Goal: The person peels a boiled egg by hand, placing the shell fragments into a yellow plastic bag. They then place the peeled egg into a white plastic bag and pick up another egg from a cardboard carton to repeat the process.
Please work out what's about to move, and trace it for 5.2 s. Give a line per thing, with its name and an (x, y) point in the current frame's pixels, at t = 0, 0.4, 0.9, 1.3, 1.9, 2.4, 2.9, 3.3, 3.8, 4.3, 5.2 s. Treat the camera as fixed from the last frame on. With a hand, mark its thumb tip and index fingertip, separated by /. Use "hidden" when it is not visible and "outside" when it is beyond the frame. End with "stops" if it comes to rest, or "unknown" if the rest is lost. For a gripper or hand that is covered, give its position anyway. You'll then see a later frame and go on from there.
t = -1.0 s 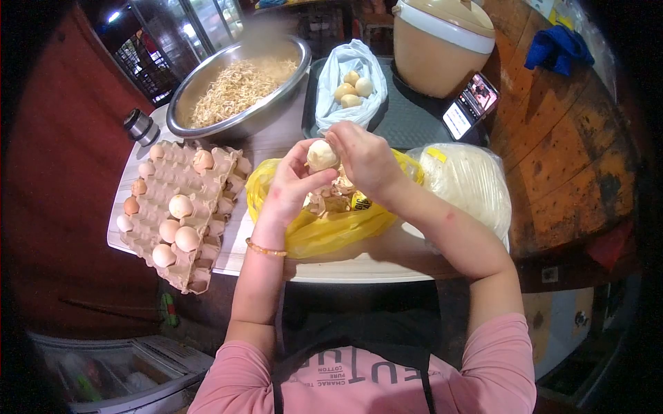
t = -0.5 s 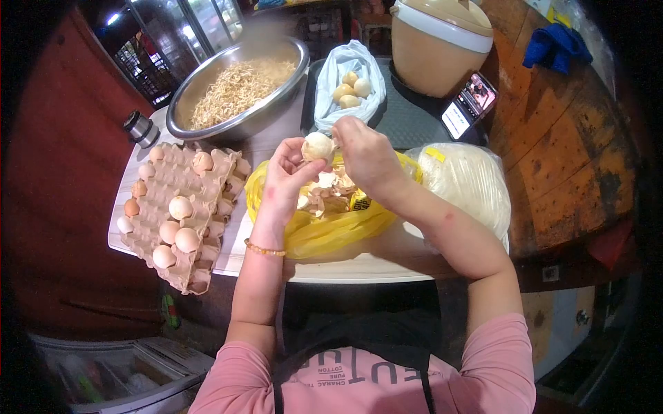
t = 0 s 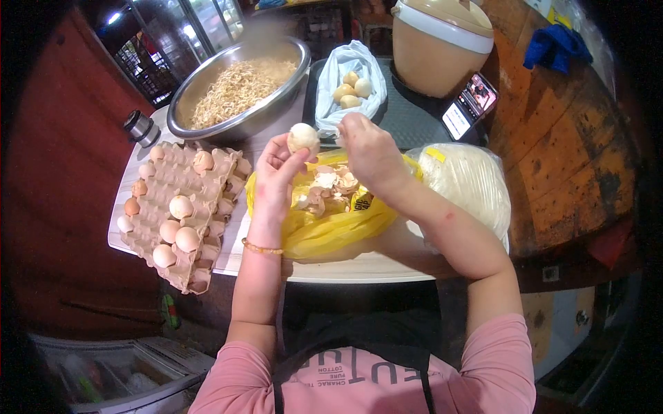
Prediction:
peeled boiled egg: (304, 139) (293, 138) (313, 144) (320, 147) (323, 143) (309, 142) (307, 142) (314, 147) (319, 152) stops
left hand: (304, 149)/(298, 131) (288, 147)/(291, 128) (316, 158)/(308, 134) (326, 161)/(309, 136) (319, 155)/(314, 132) (321, 154)/(318, 133) (319, 155)/(311, 135) (327, 164)/(319, 138) (331, 168)/(326, 144) (335, 170)/(323, 133) (331, 168)/(321, 134)
right hand: (341, 132)/(346, 126) (322, 148)/(334, 147) (325, 137)/(325, 131) (331, 142)/(332, 131) (342, 126)/(339, 129) (339, 125)/(338, 136) (328, 135)/(329, 126) (325, 141)/(320, 124) (331, 144)/(325, 131) (336, 135)/(339, 131) (338, 143)/(334, 134)

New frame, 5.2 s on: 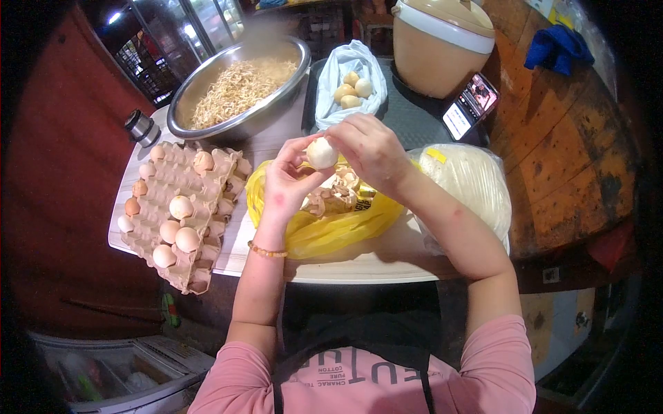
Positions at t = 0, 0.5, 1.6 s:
left hand: (332, 169)/(322, 135) (325, 165)/(313, 129) (314, 149)/(320, 138)
right hand: (338, 144)/(334, 135) (338, 129)/(334, 120) (334, 146)/(321, 135)

